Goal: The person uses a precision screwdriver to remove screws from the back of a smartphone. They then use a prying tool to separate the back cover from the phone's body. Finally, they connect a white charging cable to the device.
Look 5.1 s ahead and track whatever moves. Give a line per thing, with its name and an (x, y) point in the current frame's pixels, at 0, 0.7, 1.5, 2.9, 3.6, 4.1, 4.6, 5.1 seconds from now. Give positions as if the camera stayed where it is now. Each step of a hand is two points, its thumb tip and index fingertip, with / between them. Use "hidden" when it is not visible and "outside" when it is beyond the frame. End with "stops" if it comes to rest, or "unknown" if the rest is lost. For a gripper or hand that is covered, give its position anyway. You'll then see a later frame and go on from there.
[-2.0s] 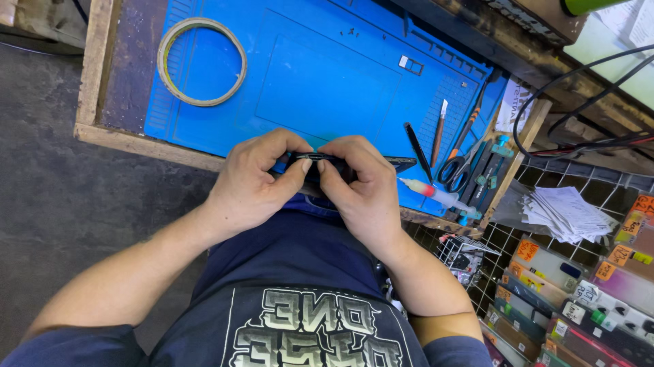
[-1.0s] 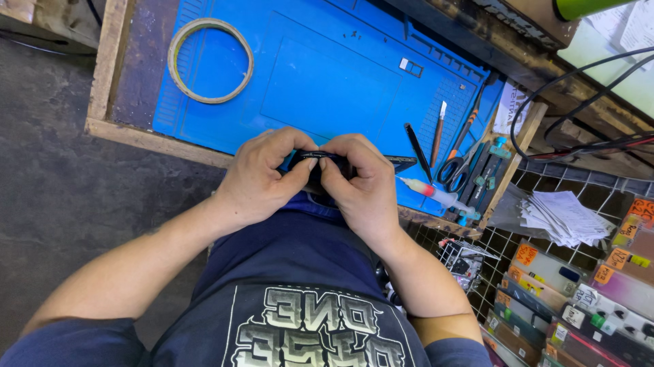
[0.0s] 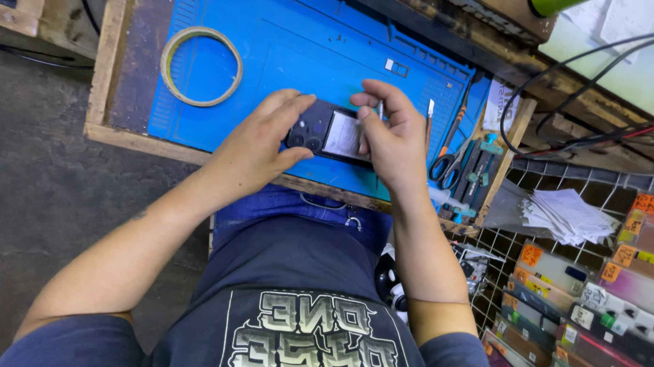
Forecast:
silver precision screwdriver: (379, 114) (384, 119) (405, 131) (383, 122) (373, 115) (354, 104) hidden hidden
left hand: (311, 154)/(315, 94) (301, 161)/(299, 95) (324, 39)/(316, 46) (321, 130)/(333, 114) (324, 126)/(334, 112) (310, 118)/(332, 89) (294, 105)/(307, 87) (295, 86)/(298, 74)
right hand: (359, 102)/(360, 75) (376, 115)/(370, 97) (399, 132)/(436, 98) (381, 127)/(430, 99) (367, 120)/(407, 92) (340, 101)/(354, 82) (331, 108)/(359, 104) (328, 116)/(342, 102)

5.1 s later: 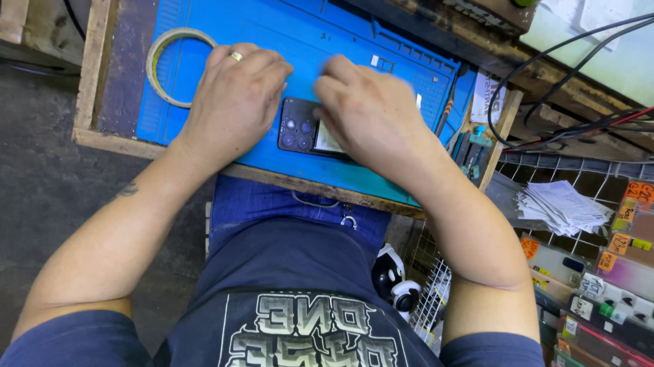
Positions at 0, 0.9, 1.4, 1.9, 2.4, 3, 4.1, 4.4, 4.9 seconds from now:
silver precision screwdriver: hidden hidden (442, 81) (426, 89) (373, 84) (354, 92) (314, 88) (310, 91) hidden
left hand: (284, 87)/(286, 76) (313, 47)/(308, 39) (329, 36)/(319, 34) unknown
right hand: (317, 115)/(329, 101) (327, 110)/(337, 100) (438, 84)/(454, 91) (416, 90)/(438, 95) (360, 93)/(404, 69) (343, 103)/(383, 69) (310, 97)/(315, 58) (307, 101)/(306, 81) (298, 93)/(324, 91)

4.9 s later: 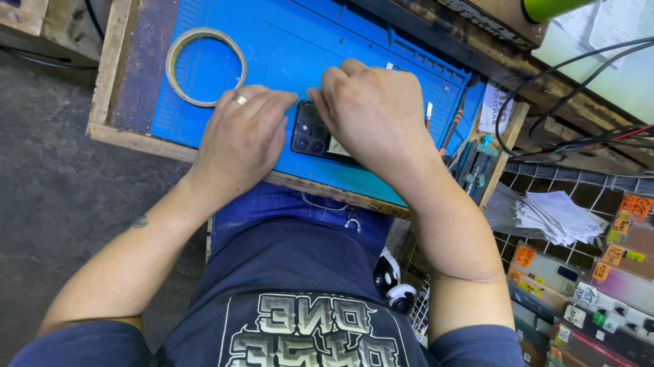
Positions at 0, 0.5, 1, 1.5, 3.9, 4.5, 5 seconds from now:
silver precision screwdriver: hidden hidden hidden hidden (425, 98) (387, 107) (380, 113)
left hand: (280, 122)/(292, 99) (278, 139)/(296, 118) (280, 142)/(299, 118) (279, 142)/(298, 117) (345, 26)/(335, 27) (325, 89)/(331, 100) (321, 98)/(327, 109)
right hand: (310, 95)/(336, 94) (309, 90)/(331, 87) (309, 96)/(329, 90) (309, 104)/(313, 90) (413, 89)/(443, 79) (376, 115)/(431, 96) (367, 119)/(414, 102)

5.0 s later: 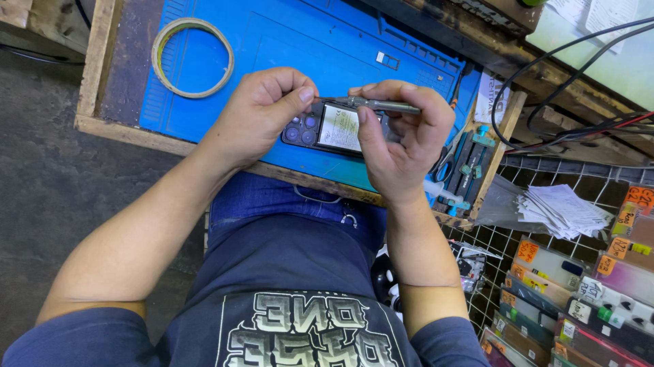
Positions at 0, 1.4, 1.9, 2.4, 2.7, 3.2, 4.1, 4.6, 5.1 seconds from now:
silver precision screwdriver: (373, 104) (314, 117) (316, 113) (319, 114) (321, 116) (319, 116) (318, 117) (314, 118) hidden
left hand: (314, 91)/(321, 102) (273, 142)/(296, 117) (294, 151)/(297, 99) (294, 152)/(298, 104) (293, 152)/(297, 104) (294, 154)/(297, 104) (296, 153)/(298, 105) (295, 154)/(299, 103) (298, 154)/(304, 86)
right hand: (361, 111)/(406, 91) (310, 126)/(311, 104) (313, 123)/(313, 107) (315, 124)/(316, 106) (317, 127)/(318, 107) (316, 127)/(316, 106) (315, 126)/(315, 107) (311, 129)/(314, 113) (305, 125)/(315, 108)

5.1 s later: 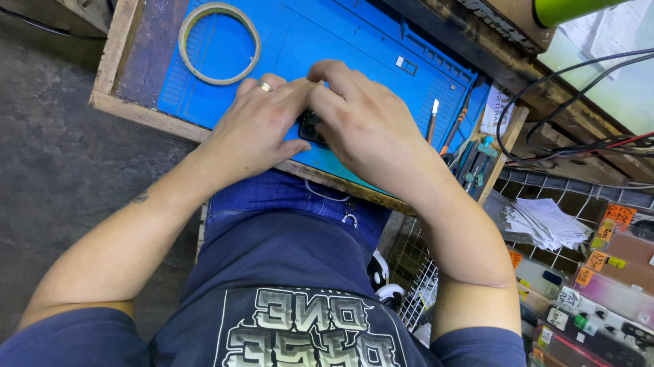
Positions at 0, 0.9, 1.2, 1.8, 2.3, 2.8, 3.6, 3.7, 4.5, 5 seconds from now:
silver precision screwdriver: hidden hidden hidden (428, 115) (428, 105) (395, 112) (389, 112) (389, 105) (355, 104) (344, 105)
left hand: (304, 150)/(317, 84) (303, 150)/(315, 89) (304, 136)/(313, 81) unknown
right hand: (317, 122)/(329, 106) (314, 112)/(330, 104) (341, 110)/(352, 99) (426, 117)/(437, 116) (420, 109)/(443, 110) (382, 114)/(434, 91) (373, 117)/(425, 89) (374, 113)/(424, 87) (345, 110)/(362, 89) (336, 110)/(363, 113)

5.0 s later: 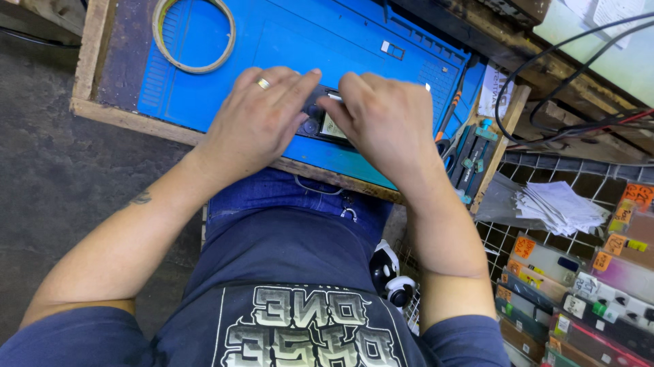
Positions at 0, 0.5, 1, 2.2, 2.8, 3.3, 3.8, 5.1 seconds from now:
silver precision screwdriver: (334, 96) hidden hidden (430, 90) (379, 88) (372, 88) (320, 115) hidden
left hand: (301, 118)/(316, 73) (296, 115)/(306, 71) (295, 86)/(305, 61) (356, 19)/(351, 15) (313, 98)/(318, 84) (314, 108)/(316, 97) (286, 131)/(295, 113) (266, 121)/(272, 102)
right hand: (327, 102)/(354, 102) (320, 102)/(343, 91) (320, 104)/(341, 91) (424, 90)/(460, 84) (371, 96)/(412, 70) (363, 96)/(399, 59) (313, 126)/(321, 97) (299, 132)/(305, 126)

